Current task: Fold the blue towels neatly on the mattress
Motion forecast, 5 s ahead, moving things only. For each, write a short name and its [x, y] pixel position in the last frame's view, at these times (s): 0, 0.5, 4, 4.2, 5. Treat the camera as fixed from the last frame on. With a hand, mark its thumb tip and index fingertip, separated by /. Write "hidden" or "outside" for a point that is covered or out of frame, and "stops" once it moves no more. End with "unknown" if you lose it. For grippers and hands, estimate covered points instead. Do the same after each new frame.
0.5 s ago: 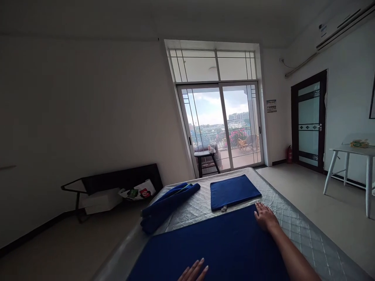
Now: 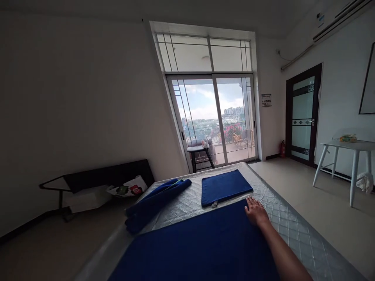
blue towel with green trim: [199, 246] [199, 246] outside outside hidden
right hand: [245, 206]/[246, 197] [245, 206]/[246, 197] [136, 220]/[131, 224] [140, 210]/[137, 211] [207, 194]/[216, 182]

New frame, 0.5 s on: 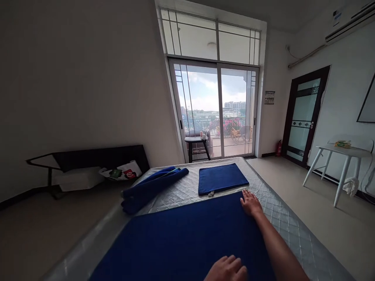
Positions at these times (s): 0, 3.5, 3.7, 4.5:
blue towel with green trim: [187, 238] outside outside hidden
right hand: [240, 197]/[241, 189] [134, 201]/[129, 204] [139, 192]/[136, 193] [218, 179]/[222, 170]

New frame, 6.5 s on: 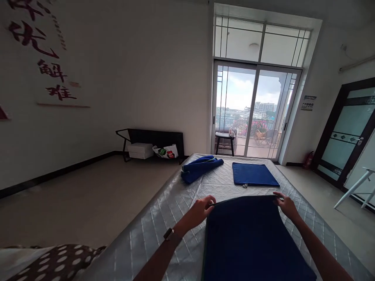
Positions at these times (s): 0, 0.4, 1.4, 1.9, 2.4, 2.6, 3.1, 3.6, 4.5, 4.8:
blue towel with green trim: [251, 240] [308, 218] [227, 229] [226, 228] stops
left hand: [214, 206]/[217, 206] [331, 280]/[340, 278] [182, 272]/[193, 268] unknown
right hand: [276, 196]/[271, 193] [317, 184]/[314, 183] [214, 183]/[210, 181] [221, 194]/[218, 188] [237, 195]/[241, 188] [237, 194]/[240, 188] [238, 195]/[239, 189] [238, 195]/[241, 188] [240, 203]/[241, 195] [240, 202]/[241, 195]

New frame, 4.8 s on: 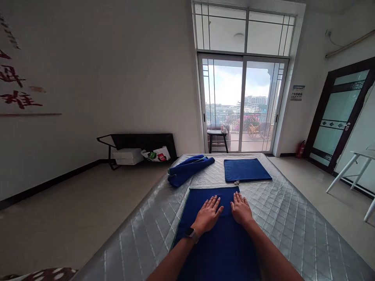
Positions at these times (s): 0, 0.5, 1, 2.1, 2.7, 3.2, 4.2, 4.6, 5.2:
left hand: [218, 208]/[220, 199] [197, 210]/[193, 201] [226, 205]/[225, 197] [234, 220]/[232, 206] [189, 209]/[187, 200] [199, 217]/[195, 206] [238, 235]/[234, 219] [188, 248]/[186, 230] [184, 250]/[182, 233]
right hand: [231, 202]/[233, 193] [231, 202]/[234, 193] [232, 202]/[233, 193] [231, 203]/[233, 194] [232, 202]/[233, 193] [232, 214]/[236, 202] [233, 219]/[235, 206] [232, 218]/[235, 206] [236, 247]/[240, 227]

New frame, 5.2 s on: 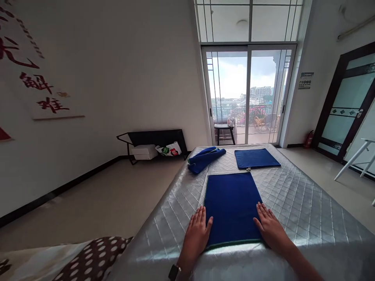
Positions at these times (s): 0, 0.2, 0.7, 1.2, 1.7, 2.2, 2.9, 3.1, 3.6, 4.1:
left hand: [211, 218]/[207, 207] [208, 218]/[204, 207] [260, 217]/[254, 205] [208, 226]/[208, 214] [213, 225]/[203, 212] [210, 224]/[203, 212] [243, 219]/[241, 206] [240, 199]/[236, 190] [217, 192]/[214, 185] [220, 191]/[215, 184]

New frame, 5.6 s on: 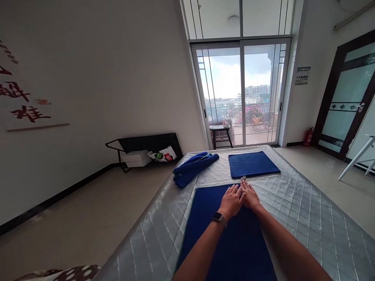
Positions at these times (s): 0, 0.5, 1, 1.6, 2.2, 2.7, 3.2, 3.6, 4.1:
left hand: [244, 195]/[242, 187] [204, 197]/[199, 190] [207, 195]/[201, 189] [207, 195]/[202, 189] [203, 195]/[200, 189] [199, 260]/[198, 261] outside outside outside
right hand: [240, 192]/[240, 182] [237, 189]/[240, 181] [238, 189]/[241, 181] [242, 204]/[241, 193] outside outside outside outside [276, 272]/[269, 277]

